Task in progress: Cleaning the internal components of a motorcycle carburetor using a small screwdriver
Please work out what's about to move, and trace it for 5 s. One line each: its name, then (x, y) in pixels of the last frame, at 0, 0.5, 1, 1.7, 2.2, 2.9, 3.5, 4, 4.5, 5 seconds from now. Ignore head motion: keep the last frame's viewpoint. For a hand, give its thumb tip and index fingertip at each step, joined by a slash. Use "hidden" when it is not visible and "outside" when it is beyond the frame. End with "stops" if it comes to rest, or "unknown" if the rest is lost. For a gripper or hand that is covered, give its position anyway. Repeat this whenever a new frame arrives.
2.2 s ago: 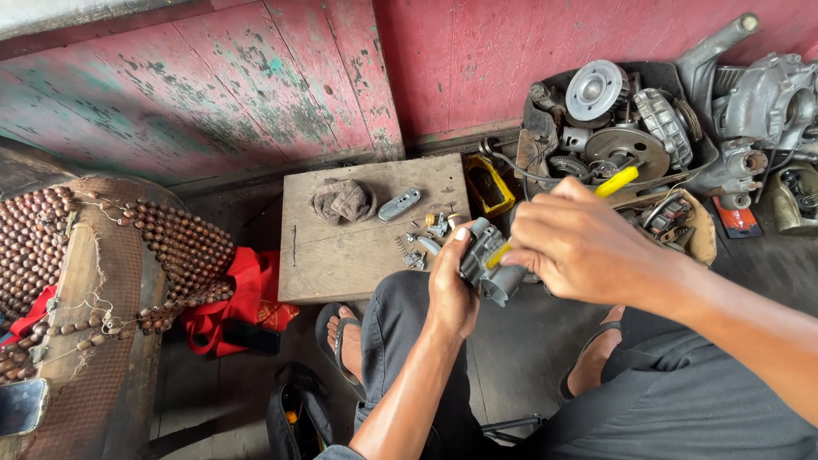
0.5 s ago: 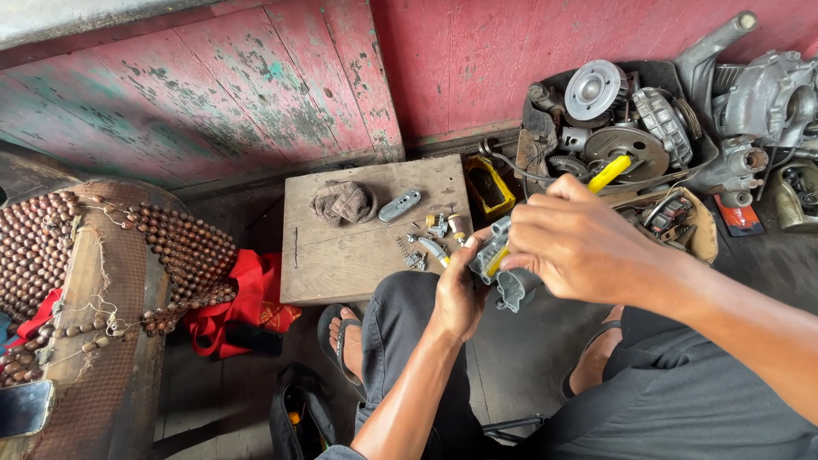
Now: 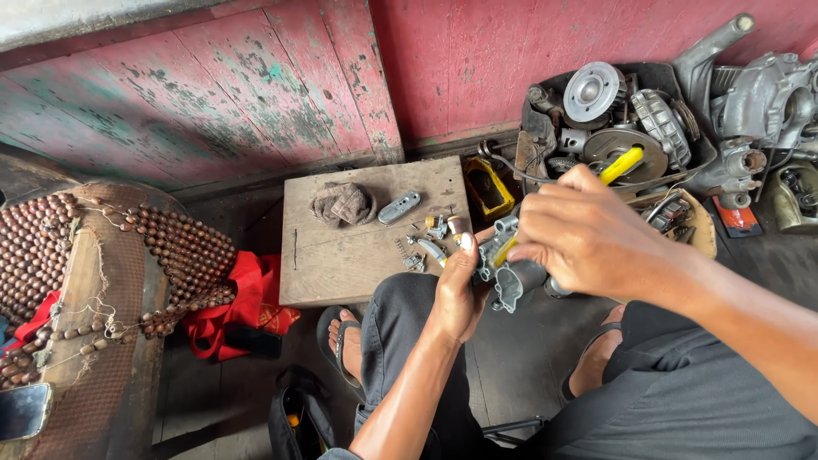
yellow-handled small brush: (567, 207) (567, 206) (566, 212) (570, 205) (565, 208) (571, 203) (579, 188) (579, 197) (572, 202) (582, 190)
left hand: (469, 239)/(505, 224) (473, 239)/(509, 226) (471, 237)/(506, 224) (473, 234)/(512, 224) (475, 233)/(517, 225) (474, 228)/(520, 243) (462, 255)/(498, 241) (473, 238)/(511, 233) (472, 237)/(512, 257) (466, 232)/(506, 254)
right hand: (504, 254)/(532, 249) (505, 255)/(534, 252) (502, 262)/(530, 258) (504, 253)/(535, 251) (502, 259)/(531, 257) (506, 250)/(540, 252) (513, 230)/(548, 230) (515, 249)/(545, 241) (510, 252)/(538, 250) (522, 229)/(547, 233)

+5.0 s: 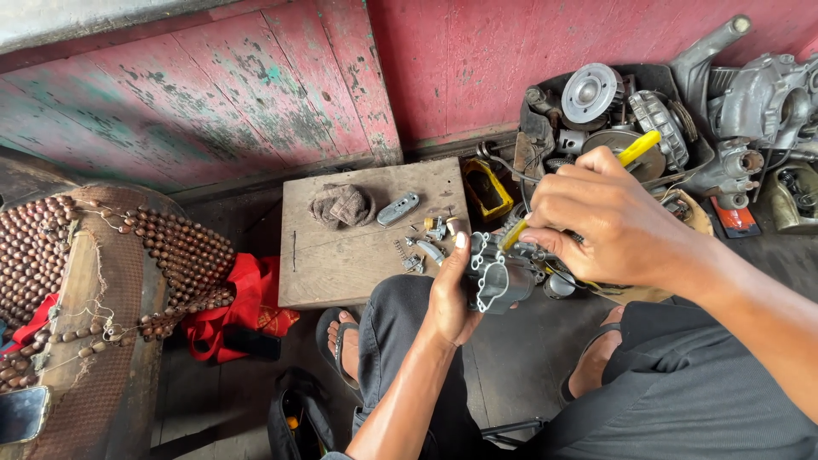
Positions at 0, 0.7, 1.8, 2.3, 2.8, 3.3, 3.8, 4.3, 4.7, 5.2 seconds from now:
yellow-handled small brush: (580, 190) (577, 191) (577, 196) (565, 214) (576, 193) (567, 207) (570, 202) (575, 200) (566, 211) (574, 195)
right hand: (520, 230)/(546, 234) (518, 232)/(542, 236) (514, 236)/(541, 242) (507, 256)/(525, 259) (515, 230)/(545, 237) (507, 252)/(521, 251) (506, 248)/(523, 246) (511, 243)/(533, 245) (505, 252)/(530, 256) (514, 235)/(533, 239)

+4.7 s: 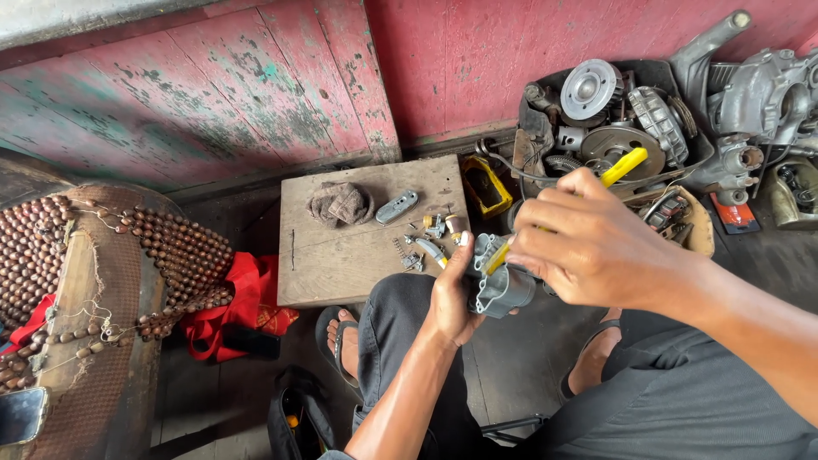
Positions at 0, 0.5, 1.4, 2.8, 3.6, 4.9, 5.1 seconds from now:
yellow-handled small brush: (566, 211) (574, 194) (565, 206) (566, 205) (572, 195) (564, 207) (575, 195)
right hand: (504, 252)/(530, 256) (513, 234)/(532, 238) (504, 250)/(528, 250) (509, 243)/(522, 247) (511, 231)/(537, 237) (507, 249)/(522, 252) (515, 230)/(535, 236)

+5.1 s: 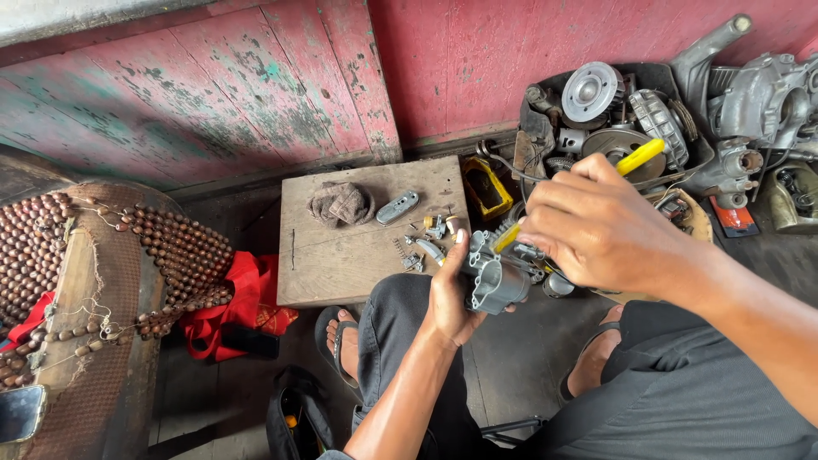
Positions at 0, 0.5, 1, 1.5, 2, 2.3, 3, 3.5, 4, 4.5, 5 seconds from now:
yellow-handled small brush: (578, 195) (572, 205) (564, 212) (573, 199) (577, 198) (578, 193) (572, 199) (573, 202) (567, 209) (565, 210) (572, 197)
right hand: (518, 231)/(538, 236) (512, 241)/(531, 247) (509, 250)/(520, 253) (514, 238)/(532, 243) (518, 234)/(535, 240) (517, 232)/(535, 237) (513, 238)/(532, 242) (515, 238)/(534, 244) (514, 244)/(524, 249) (514, 246)/(524, 251) (515, 232)/(531, 237)

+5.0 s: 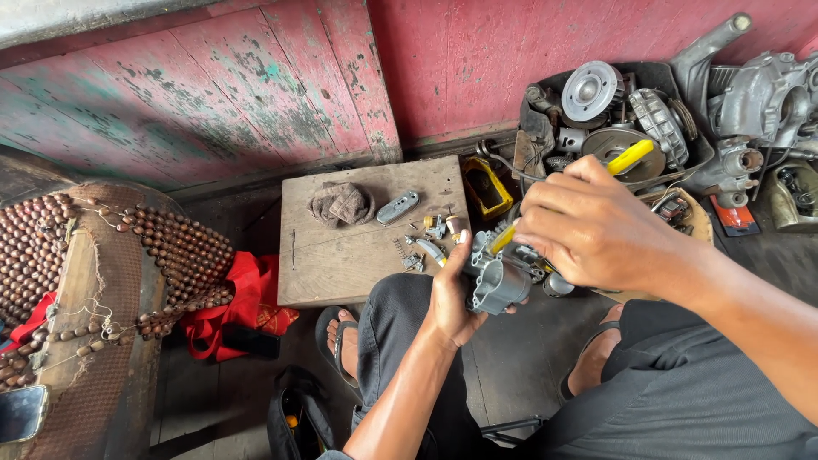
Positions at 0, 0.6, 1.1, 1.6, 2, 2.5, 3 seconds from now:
right hand: (514, 232)/(530, 236) (511, 248)/(521, 251) (517, 225)/(535, 230) (514, 247)/(523, 248) (517, 250)/(520, 250) (519, 234)/(525, 237) (517, 235)/(530, 238)

